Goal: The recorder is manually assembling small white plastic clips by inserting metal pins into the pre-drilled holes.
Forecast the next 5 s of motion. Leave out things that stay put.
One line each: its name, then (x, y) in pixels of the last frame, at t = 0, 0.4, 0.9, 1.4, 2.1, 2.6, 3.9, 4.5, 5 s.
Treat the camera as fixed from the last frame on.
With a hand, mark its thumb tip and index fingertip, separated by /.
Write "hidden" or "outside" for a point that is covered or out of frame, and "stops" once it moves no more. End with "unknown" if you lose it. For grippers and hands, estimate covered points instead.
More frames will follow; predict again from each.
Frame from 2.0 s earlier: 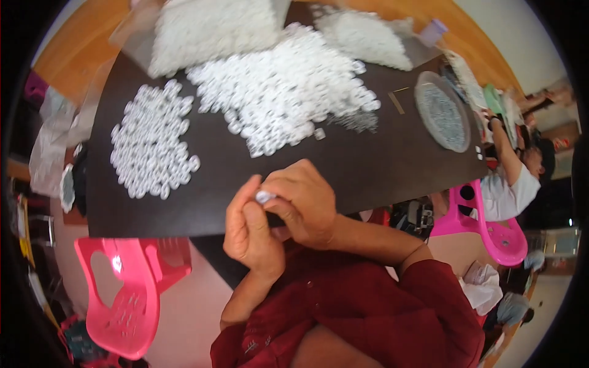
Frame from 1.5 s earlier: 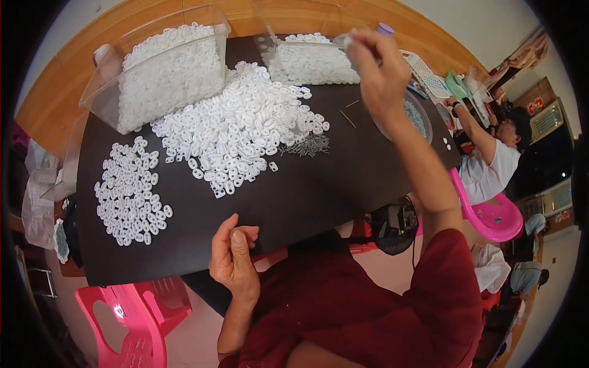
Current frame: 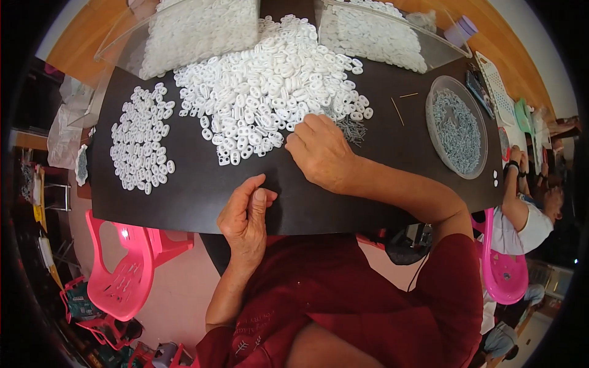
small white square clip insert: hidden (293, 177) (286, 191) (275, 193) (278, 194) (277, 194) (279, 194) (277, 195) (282, 169)
small grey metal pin: hidden hidden hidden hidden hidden hidden hidden (290, 138) (288, 158)
left hand: (263, 190)/(262, 177) (288, 184)/(291, 177) (275, 185)/(280, 184) (269, 187)/(272, 182) (269, 189)/(270, 184) (273, 190)/(275, 184) (277, 194)/(278, 186) (278, 194)/(279, 188) (282, 162)/(284, 155)
right hand: (295, 152)/(299, 148) (301, 172)/(298, 173) (298, 188)/(299, 186) (315, 135)/(311, 136) (352, 136)/(348, 130) (335, 138)/(330, 133) (306, 142)/(305, 141) (303, 137)/(303, 138) (292, 158)/(295, 155)

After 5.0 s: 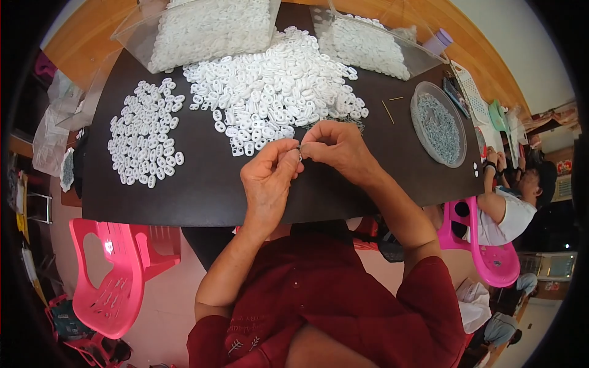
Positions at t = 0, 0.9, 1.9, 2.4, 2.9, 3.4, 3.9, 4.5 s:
small white square clip insert: (299, 156) (287, 161) (285, 164) (269, 164) (269, 167) (268, 171) (267, 169) (242, 179)
small grey metal pin: (300, 150) (288, 153) hidden hidden hidden hidden hidden hidden
small grey metal pin: hidden hidden (286, 158) (276, 162) (276, 165) (272, 169) (271, 167) (248, 176)
left hand: (297, 152)/(297, 147) (283, 150)/(284, 151) (281, 160)/(280, 154) (272, 165)/(273, 159) (270, 168)/(274, 164) (270, 173)/(271, 168) (267, 171)/(268, 164) (242, 182)/(243, 173)
right hand: (305, 149)/(306, 147) (312, 132)/(312, 126) (293, 157)/(290, 158) (283, 164)/(282, 163) (284, 166)/(281, 164) (279, 170)/(279, 169) (278, 168)/(282, 164) (275, 155)/(270, 146)

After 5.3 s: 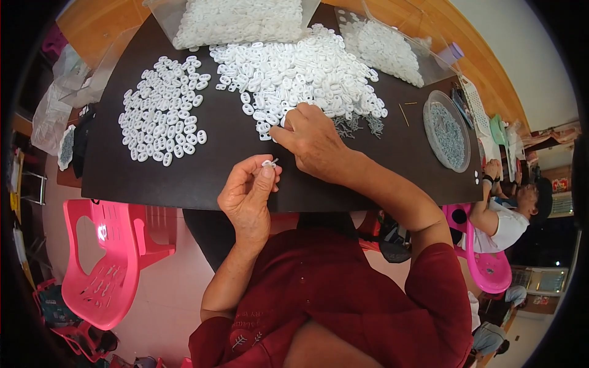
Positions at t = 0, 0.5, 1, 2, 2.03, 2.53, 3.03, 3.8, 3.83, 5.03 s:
small white square clip insert: (268, 164) (267, 164) (271, 160) (299, 157) (300, 158) (294, 160) (287, 162) (279, 164) stops
small grey metal pin: (274, 160) (275, 161) (278, 156) (305, 153) (306, 154) (300, 155) (293, 158) (286, 159) stops
white oval two-hole clip shell: hidden (282, 140) (292, 147) hidden hidden hidden hidden hidden hidden hidden
white oval two-hole clip shell: hidden hidden hidden (296, 134) (296, 134) (308, 145) (297, 151) (295, 147) (294, 149) (289, 155)
left hand: (268, 167)/(267, 157) (268, 167)/(267, 156) (273, 164)/(271, 149) (300, 160)/(298, 148) (300, 160)/(299, 149) (294, 162)/(292, 150) (289, 164)/(287, 154) (282, 165)/(280, 154) (281, 165)/(279, 154) (282, 168)/(275, 152)
right hand: (292, 141)/(276, 133) (289, 143)/(286, 136) (297, 148)/(289, 143) (388, 121)/(373, 116) (374, 127)/(360, 122) (316, 142)/(305, 137) (304, 148)/(296, 143) (304, 145)/(294, 136) (302, 146)/(292, 138) (297, 153)/(286, 146)

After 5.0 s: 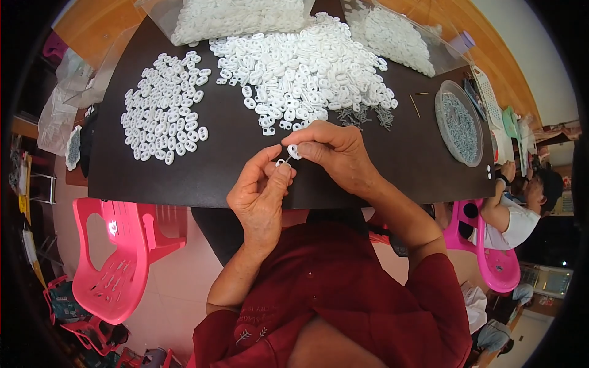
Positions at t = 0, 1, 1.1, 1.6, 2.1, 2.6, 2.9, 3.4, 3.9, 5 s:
small white square clip insert: (282, 163) (280, 165) (280, 165) (280, 164) (283, 165) (286, 163) (288, 166) (289, 169) (283, 172) (279, 181)
white oval two-hole clip shell: (294, 151) (289, 154) (288, 155) (283, 159) (286, 158) (285, 156) (288, 157) (288, 161) (282, 164) (279, 176)
left hand: (285, 165)/(278, 149) (283, 167)/(275, 149) (283, 167)/(275, 149) (284, 165)/(277, 148) (287, 165)/(280, 146) (280, 157)/(278, 142) (281, 163)/(279, 148) (282, 167)/(279, 148) (273, 167)/(276, 154) (267, 182)/(271, 165)
right hand: (301, 149)/(290, 142) (297, 151)/(290, 146) (296, 152)/(290, 148) (292, 155)/(288, 150) (294, 155)/(289, 150) (292, 169)/(285, 149) (294, 170)/(290, 149) (292, 173)/(291, 151) (286, 177)/(289, 154) (279, 183)/(286, 165)

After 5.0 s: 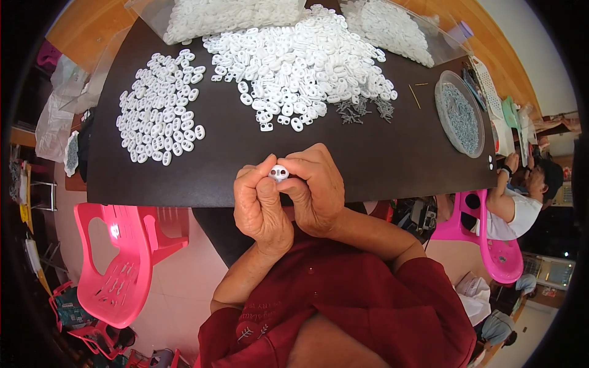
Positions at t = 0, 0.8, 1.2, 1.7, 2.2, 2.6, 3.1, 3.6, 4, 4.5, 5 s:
white oval two-hole clip shell: (296, 124) (296, 124) (296, 124) (298, 122) (297, 134) (297, 135) (296, 137) (295, 138) (295, 138) (295, 138) (277, 121)
small white square clip insert: (283, 120) (283, 120) (283, 120) (283, 120) (283, 120) (276, 131) (266, 147) (280, 156) (292, 164) (279, 156) (291, 142)
left hand: (267, 179)/(270, 161) (265, 175)/(264, 152) (254, 155)/(249, 137) (259, 144)/(257, 137) (264, 150)/(263, 143) (262, 150)/(261, 142) (265, 149)/(265, 139) (281, 156)/(292, 158) (286, 163)/(290, 155) (279, 157)/(279, 148) (292, 140)/(292, 136)
right hand: (279, 179)/(285, 161) (288, 168)/(293, 154) (453, 20)/(453, 13) (309, 123)/(307, 115) (301, 139)/(300, 129) (288, 126)/(293, 125) (283, 146)/(282, 145) (300, 168)/(302, 162) (302, 165)/(304, 155) (350, 129)/(349, 122) (351, 126)/(347, 118)

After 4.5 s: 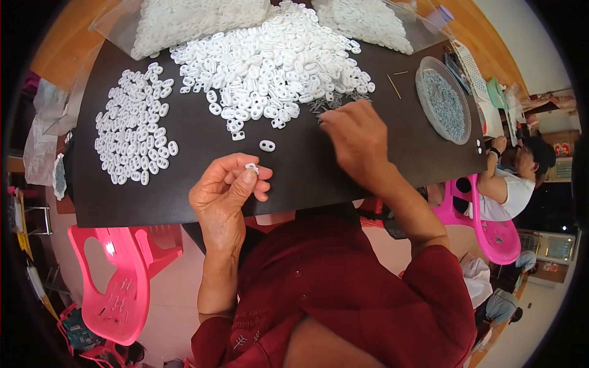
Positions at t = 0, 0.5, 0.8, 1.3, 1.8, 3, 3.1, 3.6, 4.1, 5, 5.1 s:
white oval two-hole clip shell: (267, 145) (247, 130) stops
small white square clip insert: (251, 167) (263, 151) (260, 159) (256, 161) (252, 164) (248, 167) stops
small white square clip insert: (278, 123) (278, 123) (278, 123) (278, 123) (278, 123) (272, 137) (273, 137) (271, 132) stops
left hand: (252, 167)/(251, 158) (263, 148)/(264, 144) (259, 158)/(260, 157) (255, 160)/(257, 155) (251, 163)/(253, 157) (247, 165)/(250, 158) stops
right hand: (326, 129)/(323, 122) (327, 124)/(322, 118) (304, 125)/(305, 118) (304, 121)/(305, 118) (296, 130)/(295, 125) (283, 135)/(278, 133) (281, 135)/(278, 133) (297, 127)/(293, 120) (328, 124)/(327, 120) (315, 124)/(315, 120) (313, 123)/(314, 120)

